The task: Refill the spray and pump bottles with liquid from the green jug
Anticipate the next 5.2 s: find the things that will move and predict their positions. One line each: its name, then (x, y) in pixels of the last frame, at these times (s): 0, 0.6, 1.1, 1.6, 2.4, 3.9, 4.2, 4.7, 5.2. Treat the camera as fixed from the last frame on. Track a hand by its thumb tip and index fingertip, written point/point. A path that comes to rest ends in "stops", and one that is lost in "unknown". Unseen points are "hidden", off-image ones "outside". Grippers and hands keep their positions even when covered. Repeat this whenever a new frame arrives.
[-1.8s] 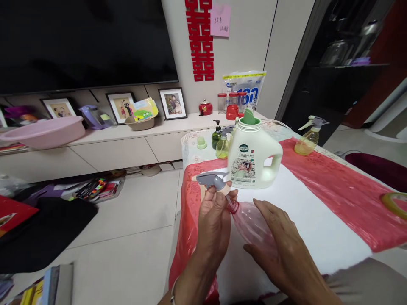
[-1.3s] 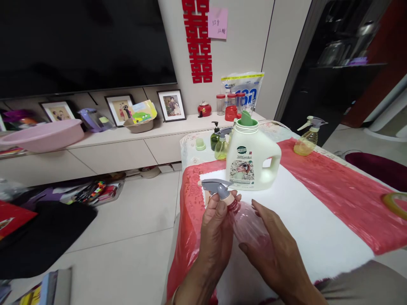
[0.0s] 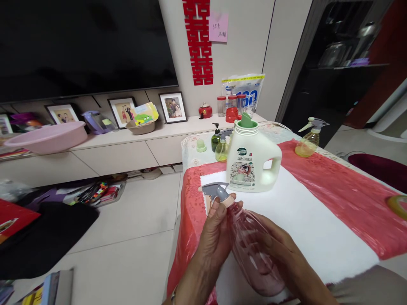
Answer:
clear pink spray bottle body: (254, 248) (250, 240) (249, 242) (249, 242) (249, 243) (248, 241) (248, 241) (249, 244) (249, 250)
grey spray head with pink trigger: (218, 191) (224, 188) (221, 191) (221, 190) (222, 191) (220, 194) (216, 195) (222, 194) (218, 200)
left hand: (224, 203)/(225, 196) (225, 200)/(232, 197) (224, 200)/(229, 195) (226, 201)/(229, 196) (232, 202)/(230, 199) (230, 202)/(230, 198) (231, 202)/(229, 198) (231, 204)/(233, 199) (235, 208)/(231, 198)
right hand: (258, 233)/(242, 208) (251, 237)/(250, 209) (249, 244)/(252, 211) (247, 245)/(251, 211) (248, 247)/(252, 213) (247, 244)/(252, 211) (245, 247)/(252, 212) (251, 246)/(250, 212) (252, 249)/(246, 213)

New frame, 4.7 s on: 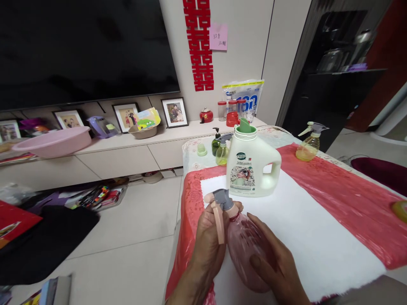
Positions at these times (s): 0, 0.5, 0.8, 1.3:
clear pink spray bottle body: (249, 251) (248, 257) (249, 264) (251, 264)
grey spray head with pink trigger: (221, 199) (217, 205) (227, 205) (222, 205)
left hand: (230, 209)/(232, 204) (234, 213)/(231, 203) (233, 216)/(235, 206) (237, 217)/(234, 204)
right hand: (251, 252)/(250, 217) (251, 256)/(246, 218) (257, 247)/(240, 220) (260, 248)/(239, 225)

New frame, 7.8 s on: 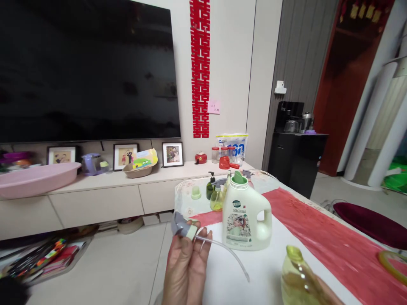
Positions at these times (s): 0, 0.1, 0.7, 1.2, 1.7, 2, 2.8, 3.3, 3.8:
clear yellow spray bottle body: hidden (310, 269) (267, 177) (258, 174) (255, 173) (253, 172) (251, 170) (261, 223) (275, 302)
grey spray head with green trigger: (183, 226) (198, 231) (222, 249) (223, 250) (223, 249) (223, 250) (223, 249) (195, 239) (183, 236)
left hand: (191, 236)/(185, 227) (205, 240)/(200, 232) (228, 257)/(227, 251) (228, 257)/(227, 252) (229, 258)/(227, 253) (229, 258)/(227, 253) (229, 259)/(227, 253) (202, 242)/(199, 240) (194, 241)/(190, 235)

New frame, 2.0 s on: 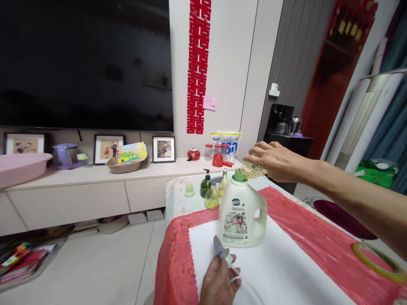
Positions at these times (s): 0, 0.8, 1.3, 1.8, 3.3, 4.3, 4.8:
clear yellow spray bottle body: (253, 171) (253, 169) (261, 222) (273, 297) (242, 297) outside outside
grey spray head with green trigger: (221, 249) (221, 248) (193, 240) (180, 236) (218, 241) (226, 253) (229, 260)
left hand: (228, 257)/(224, 251) (228, 258)/(224, 252) (201, 242)/(198, 240) (193, 242)/(189, 236) (233, 255)/(224, 239) (251, 267)/(234, 242) (252, 274)/(236, 245)

